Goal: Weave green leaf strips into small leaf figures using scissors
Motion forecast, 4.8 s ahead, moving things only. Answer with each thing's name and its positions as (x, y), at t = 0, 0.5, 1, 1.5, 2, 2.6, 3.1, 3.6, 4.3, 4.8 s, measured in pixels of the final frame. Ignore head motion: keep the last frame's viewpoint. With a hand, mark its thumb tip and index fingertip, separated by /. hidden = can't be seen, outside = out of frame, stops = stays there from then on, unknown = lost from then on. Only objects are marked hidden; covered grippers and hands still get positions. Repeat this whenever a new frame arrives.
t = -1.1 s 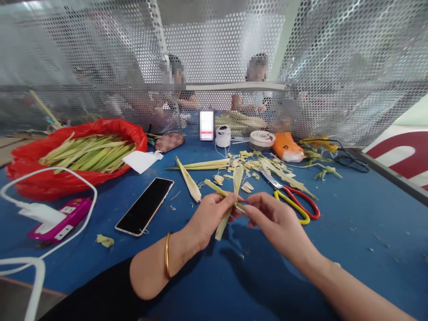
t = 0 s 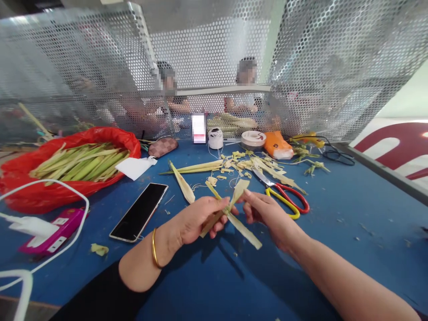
cross-shaped woven leaf figure: (227, 210) (233, 221) (238, 235) (240, 236) (229, 209) (229, 207) (232, 214) (237, 224) (225, 196) (227, 201)
left hand: (235, 200)/(237, 215) (244, 219)/(240, 230) (251, 225)/(251, 245) (249, 234)/(247, 256) (230, 193)/(242, 213) (237, 206)/(234, 214) (239, 206)/(241, 220) (246, 221)/(245, 229) (226, 200)/(226, 201) (227, 198)/(227, 199)
right hand: (239, 195)/(237, 210) (240, 197)/(240, 208) (233, 213)/(236, 221) (234, 209)/(244, 216) (248, 191)/(248, 200) (229, 220)/(232, 236) (238, 197)/(235, 206) (238, 197)/(240, 208) (232, 203)/(226, 197) (236, 205)/(238, 218)

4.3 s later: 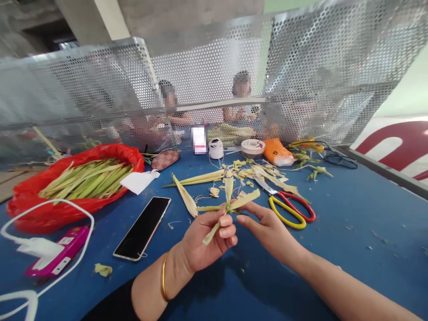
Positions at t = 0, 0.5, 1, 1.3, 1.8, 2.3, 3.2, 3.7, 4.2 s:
cross-shaped woven leaf figure: (228, 209) (230, 213) (231, 214) (232, 219) (229, 224) (229, 208) (226, 207) (227, 215) (232, 204)
left hand: (229, 213)/(230, 213) (231, 210)/(231, 210) (229, 209)/(234, 209) (231, 211)/(237, 211) (235, 222)/(237, 223) (233, 211)/(236, 201) (230, 206)/(233, 200) (233, 210)/(235, 208) (214, 196)/(238, 199)
right hand: (236, 215)/(229, 209) (240, 216)/(243, 230) (237, 215)/(235, 222) (243, 215)/(238, 224) (237, 221)/(242, 234) (237, 225)/(232, 232) (234, 217)/(240, 236) (244, 204)/(248, 210) (239, 224)/(248, 239)

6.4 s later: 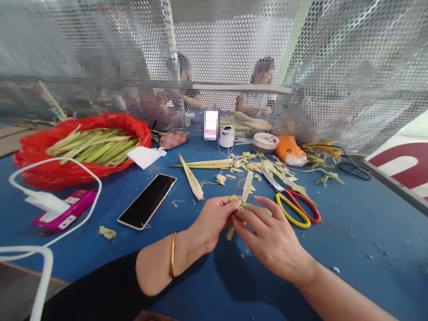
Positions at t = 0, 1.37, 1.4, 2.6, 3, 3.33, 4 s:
cross-shaped woven leaf figure: (239, 204) (236, 201) (238, 201) (246, 207) (247, 216) (248, 219) (240, 200)
left hand: (247, 202)/(249, 206) (242, 200)/(242, 199) (243, 202)/(244, 200) (251, 209)/(248, 207) (250, 216)/(243, 209) (250, 217)/(247, 214) (236, 201)/(233, 196)
right hand: (243, 224)/(233, 220) (249, 213)/(239, 213) (250, 212)/(239, 213) (252, 203)/(247, 189) (251, 210)/(248, 214) (248, 209)/(248, 215) (251, 205)/(248, 210)

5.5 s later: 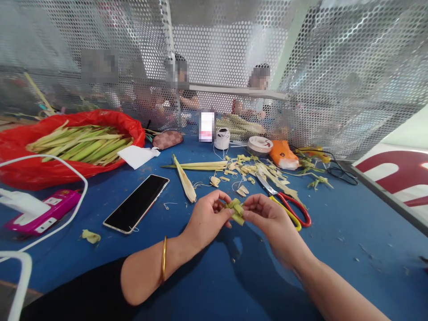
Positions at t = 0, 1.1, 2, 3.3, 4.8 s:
cross-shaped woven leaf figure: (237, 210) (242, 222) (245, 227) (233, 202) (233, 202)
left hand: (236, 210)/(233, 206) (240, 227)/(241, 207) (259, 236)/(246, 245) (245, 202)/(247, 207) (242, 202)/(242, 205)
right hand: (238, 209)/(245, 207) (242, 212)/(242, 221) (240, 208)/(242, 216) (227, 218)/(228, 227) (227, 225)/(225, 240)

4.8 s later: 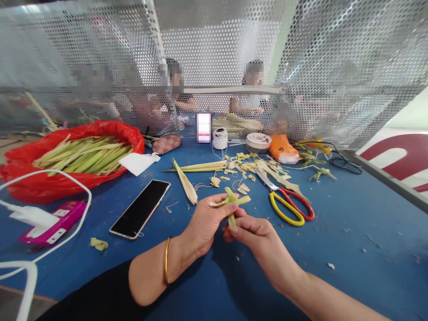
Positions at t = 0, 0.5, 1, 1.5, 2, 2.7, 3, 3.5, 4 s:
cross-shaped woven leaf figure: (231, 202) (232, 200) (228, 202) (239, 223) (232, 215) (232, 216) (234, 218) (244, 244) (236, 215)
left hand: (241, 200)/(242, 204) (242, 208)/(240, 208) (239, 204)/(237, 203) (249, 214)/(246, 229) (236, 204)/(236, 224) (236, 204)/(233, 224) (243, 206)/(242, 224) (260, 241)/(254, 255) (247, 207)/(244, 219)
right hand: (227, 224)/(226, 240) (238, 208)/(245, 224) (237, 220)/(248, 236) (242, 204)/(241, 212) (237, 215)/(240, 212) (236, 220)/(241, 218) (239, 207)/(241, 212) (238, 213)/(241, 220) (243, 200)/(245, 210)

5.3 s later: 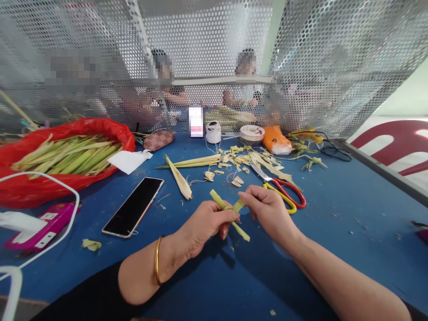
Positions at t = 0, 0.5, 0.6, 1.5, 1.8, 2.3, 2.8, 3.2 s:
cross-shaped woven leaf figure: (231, 211) (226, 191) (229, 194) (226, 194) (231, 196) (230, 198) (235, 195) (231, 203)
left hand: (240, 212)/(239, 222) (233, 198)/(238, 195) (236, 200)/(241, 200) (232, 198)/(227, 190) (238, 200)/(236, 202) (235, 199)/(232, 195) (235, 195)/(238, 203) (236, 203)/(233, 201)
right hand: (239, 191)/(246, 206) (225, 208)/(224, 216) (225, 207)/(225, 218) (221, 210)/(218, 223) (225, 205)/(221, 225) (221, 212)/(221, 236) (224, 208)/(223, 229) (219, 219)/(220, 241)

